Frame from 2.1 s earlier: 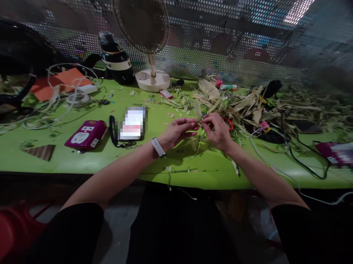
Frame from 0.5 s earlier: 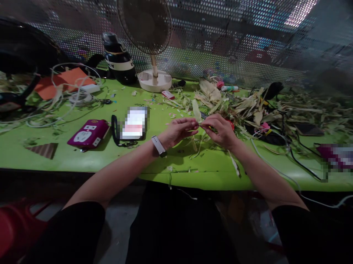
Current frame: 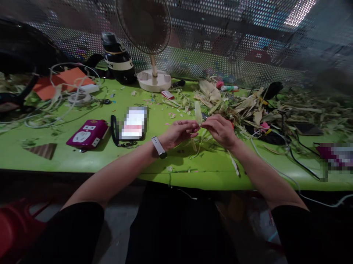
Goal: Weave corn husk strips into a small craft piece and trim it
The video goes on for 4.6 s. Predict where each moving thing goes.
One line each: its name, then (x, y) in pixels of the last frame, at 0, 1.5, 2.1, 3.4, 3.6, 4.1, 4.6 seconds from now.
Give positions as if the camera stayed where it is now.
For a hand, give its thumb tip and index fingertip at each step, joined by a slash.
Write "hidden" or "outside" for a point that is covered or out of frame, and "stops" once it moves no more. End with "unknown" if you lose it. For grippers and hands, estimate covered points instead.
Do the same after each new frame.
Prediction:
left hand: (196, 126)/(196, 124) (199, 128)/(195, 126) (202, 130)/(194, 128) (198, 128)/(195, 127) (198, 129)/(196, 129) (200, 128)/(198, 127) (201, 128)/(199, 127)
right hand: (204, 127)/(201, 127) (203, 128)/(202, 117) (203, 129)/(202, 119) (202, 129)/(202, 129) (202, 130)/(203, 130) (203, 125)/(204, 127) (202, 125)/(205, 124)

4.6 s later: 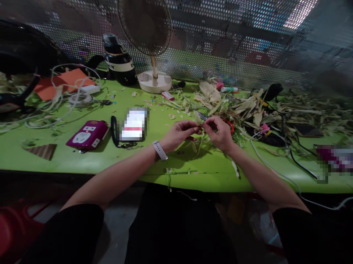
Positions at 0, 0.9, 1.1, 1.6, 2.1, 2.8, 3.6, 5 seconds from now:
right hand: (202, 126)/(205, 126) (201, 131)/(202, 130) (200, 131)/(202, 130) (199, 128)/(202, 129) (202, 129)/(198, 128) (201, 127)/(201, 126) (205, 130)/(197, 130) (202, 126)/(204, 128)

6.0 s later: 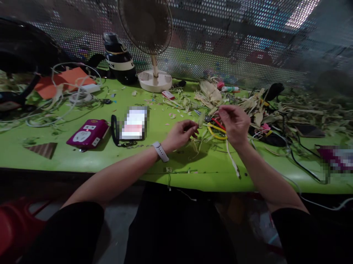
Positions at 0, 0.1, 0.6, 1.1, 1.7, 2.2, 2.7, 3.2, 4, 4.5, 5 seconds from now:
right hand: (219, 114)/(218, 111) (208, 120)/(207, 116) (200, 129)/(203, 129) (200, 128)/(202, 132) (201, 128)/(203, 131) (201, 128)/(203, 130) (204, 127)/(206, 131) (202, 128)/(204, 132) (201, 129)/(204, 131) (201, 130)/(202, 131) (201, 127)/(203, 130)

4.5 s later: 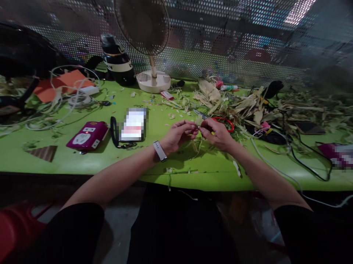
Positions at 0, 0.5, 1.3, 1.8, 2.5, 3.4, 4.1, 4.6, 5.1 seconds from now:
left hand: (195, 127)/(192, 125) (199, 129)/(195, 126) (197, 126)/(196, 123) (195, 121)/(189, 115) (198, 125)/(196, 121) (199, 128)/(196, 126) (197, 127)/(193, 123) (199, 127)/(195, 126) (193, 124)/(191, 123)

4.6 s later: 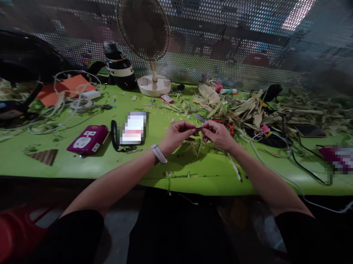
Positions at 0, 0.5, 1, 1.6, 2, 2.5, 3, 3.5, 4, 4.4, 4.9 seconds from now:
right hand: (198, 131)/(201, 132) (200, 136)/(197, 131) (200, 132)/(198, 131) (201, 131)/(204, 121) (203, 133)/(200, 126) (201, 132)/(198, 131) (199, 131)/(201, 125) (200, 134)/(203, 129) (199, 133)/(203, 130) (199, 133)/(201, 129) (201, 133)/(204, 130)

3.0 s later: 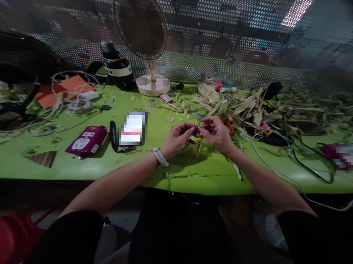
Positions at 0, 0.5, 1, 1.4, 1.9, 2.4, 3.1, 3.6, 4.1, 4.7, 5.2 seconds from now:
right hand: (199, 130)/(201, 124) (200, 133)/(203, 128) (199, 132)/(203, 129) (198, 132)/(201, 128) (201, 132)/(204, 129) (202, 135)/(205, 133) (202, 137)/(205, 135) (199, 133)/(202, 130) (198, 131)/(202, 129) (200, 135)/(201, 125) (201, 132)/(204, 122)

